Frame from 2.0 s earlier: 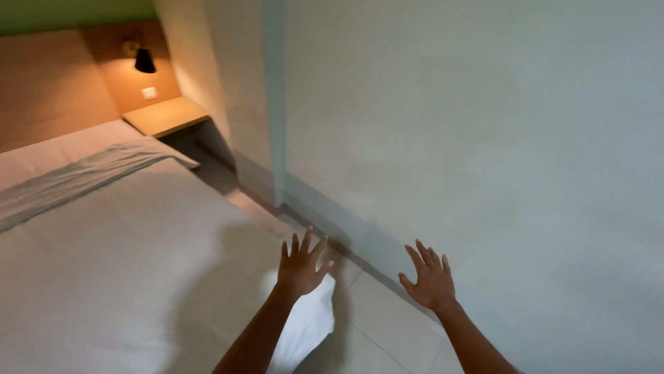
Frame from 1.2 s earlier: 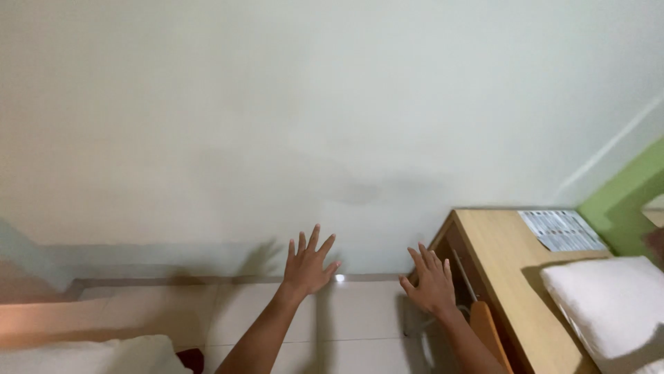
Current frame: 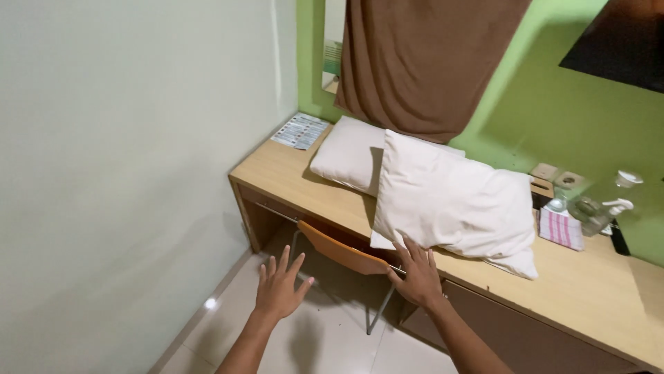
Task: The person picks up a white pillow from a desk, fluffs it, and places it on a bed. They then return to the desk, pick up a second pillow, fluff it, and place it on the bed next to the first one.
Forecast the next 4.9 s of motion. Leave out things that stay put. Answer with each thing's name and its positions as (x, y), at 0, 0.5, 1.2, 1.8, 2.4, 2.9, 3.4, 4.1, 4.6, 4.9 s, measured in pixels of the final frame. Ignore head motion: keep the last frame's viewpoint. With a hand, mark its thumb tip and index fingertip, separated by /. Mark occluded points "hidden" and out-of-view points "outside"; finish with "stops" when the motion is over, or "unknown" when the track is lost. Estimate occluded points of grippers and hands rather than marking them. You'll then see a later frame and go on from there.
white pillow: (454, 204) (454, 204) (454, 204) (454, 204) (454, 204) (455, 199) (461, 207) (467, 201) (466, 195) (465, 205)
left hand: (311, 280)/(301, 254) (346, 260)/(337, 233) (399, 209)/(390, 189) (420, 180)/(418, 163) (432, 160)/(418, 140) (432, 159)/(430, 149) (435, 180)/(440, 166) (443, 164)/(453, 151) (441, 171)/(428, 157) (453, 160)/(441, 150)
right hand: (389, 270)/(397, 241) (414, 260)/(422, 233) (447, 220)/(453, 199) (444, 194)/(453, 171) (433, 184)/(442, 170) (434, 190)/(443, 174) (447, 193)/(466, 162) (469, 173)/(461, 157) (449, 191)/(445, 170) (444, 205)/(444, 179)

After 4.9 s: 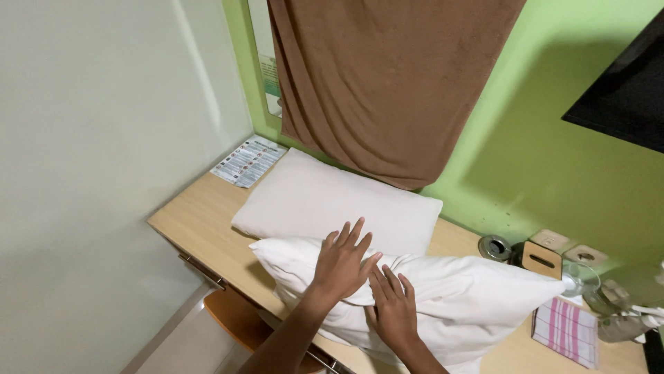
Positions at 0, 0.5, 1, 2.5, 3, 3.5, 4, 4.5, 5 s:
white pillow: (399, 304) (395, 300) (391, 300) (380, 289) (368, 281) (365, 279) (365, 274) (365, 275) (367, 282)
left hand: (378, 256)/(367, 235) (363, 261)/(355, 244) (366, 302)/(355, 248) (345, 265)/(358, 251) (342, 278)/(355, 245) (345, 254)/(353, 239) (339, 246)/(355, 238) (346, 261)/(353, 247) (359, 261)/(370, 232)
right hand: (370, 305)/(371, 271) (403, 284)/(419, 250) (372, 297)/(375, 246) (345, 286)/(362, 240) (351, 267)/(355, 237) (360, 258)/(366, 228) (348, 273)/(363, 234) (353, 279)/(364, 224) (352, 275)/(369, 239)

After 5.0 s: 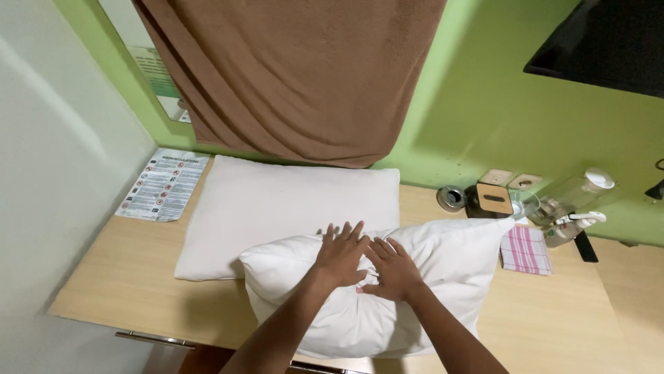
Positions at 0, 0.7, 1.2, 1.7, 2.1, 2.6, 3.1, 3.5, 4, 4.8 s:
white pillow: (373, 290) (370, 290) (376, 289) (377, 291) (377, 292) (377, 288) (381, 288) (381, 294) (390, 307) (322, 338)
left hand: (361, 274)/(363, 237) (352, 279)/(358, 242) (356, 280)/(359, 246) (357, 272)/(363, 248) (360, 286)/(364, 247) (360, 284)/(361, 244) (361, 280)/(363, 252) (360, 279)/(361, 270) (356, 282)/(366, 270) (252, 340)/(260, 309)
right hand: (359, 291)/(364, 245) (356, 281)/(360, 247) (370, 289)/(364, 237) (370, 272)/(369, 243) (366, 277)/(371, 244) (366, 288)/(370, 243) (363, 288)/(367, 240) (368, 286)/(372, 256) (373, 290)/(373, 263) (297, 311)/(272, 295)

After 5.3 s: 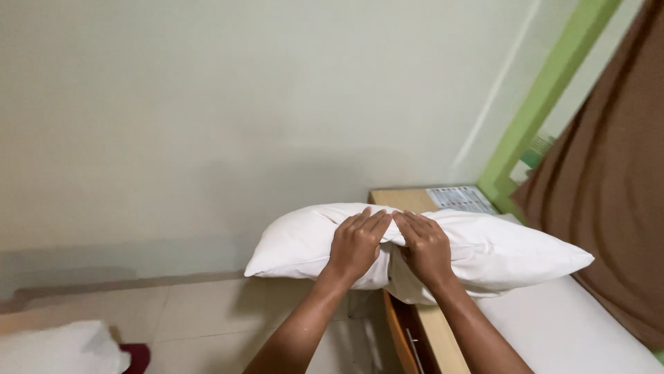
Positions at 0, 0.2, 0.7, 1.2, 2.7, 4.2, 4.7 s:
white pillow: (413, 249) (356, 251) (190, 306) outside hidden hidden hidden
left hand: (371, 233)/(387, 215) (314, 237)/(327, 220) (142, 314)/(143, 286) outside unknown
right hand: (395, 241)/(394, 214) (344, 240)/(334, 218) (169, 306)/(155, 272) outside unknown

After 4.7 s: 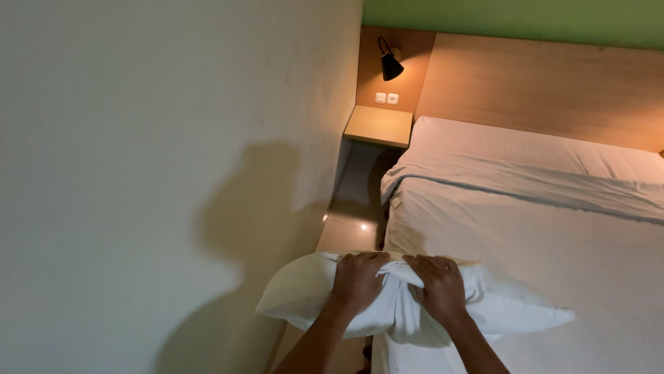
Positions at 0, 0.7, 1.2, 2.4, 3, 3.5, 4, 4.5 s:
white pillow: (407, 296) (392, 238) (383, 220) (398, 202) (434, 212) (452, 209) stops
left hand: (380, 277)/(387, 257) (377, 221)/(383, 205) (373, 209)/(380, 196) (394, 195)/(400, 188) (424, 221)/(429, 211) (427, 225)/(430, 212) (422, 237)/(423, 225) (403, 241)/(402, 226)
right hand: (418, 287)/(405, 257) (407, 236)/(400, 210) (401, 226)/(397, 202) (413, 203)/(416, 190) (446, 228)/(452, 224) (464, 240)/(469, 232) (473, 254)/(477, 245) (437, 257)/(454, 249)

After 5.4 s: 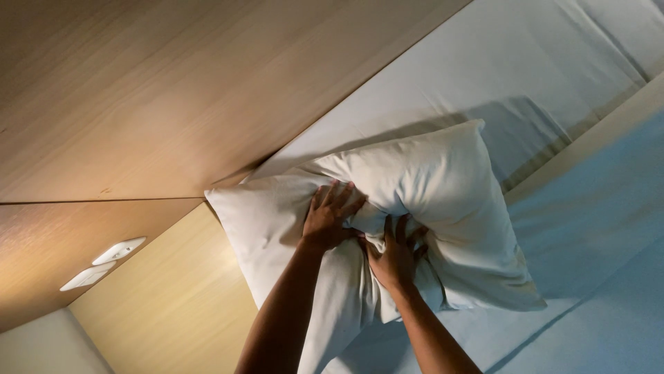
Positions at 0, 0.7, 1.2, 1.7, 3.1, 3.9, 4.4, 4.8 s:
white pillow: (379, 234) (392, 249) (408, 207) stops
left hand: (361, 239)/(366, 197) (392, 242)/(387, 216) (407, 230)/(402, 214) (375, 253)/(348, 221) (372, 233)/(343, 205) (374, 242)/(343, 219) (373, 222)/(344, 197) (385, 190)/(360, 164)
right hand: (360, 240)/(390, 215) (412, 247)/(413, 228) (427, 258)/(437, 236) (401, 271)/(432, 230) (401, 237)/(424, 207) (399, 169)/(413, 132) (394, 149)/(410, 115) (392, 155)/(400, 120)

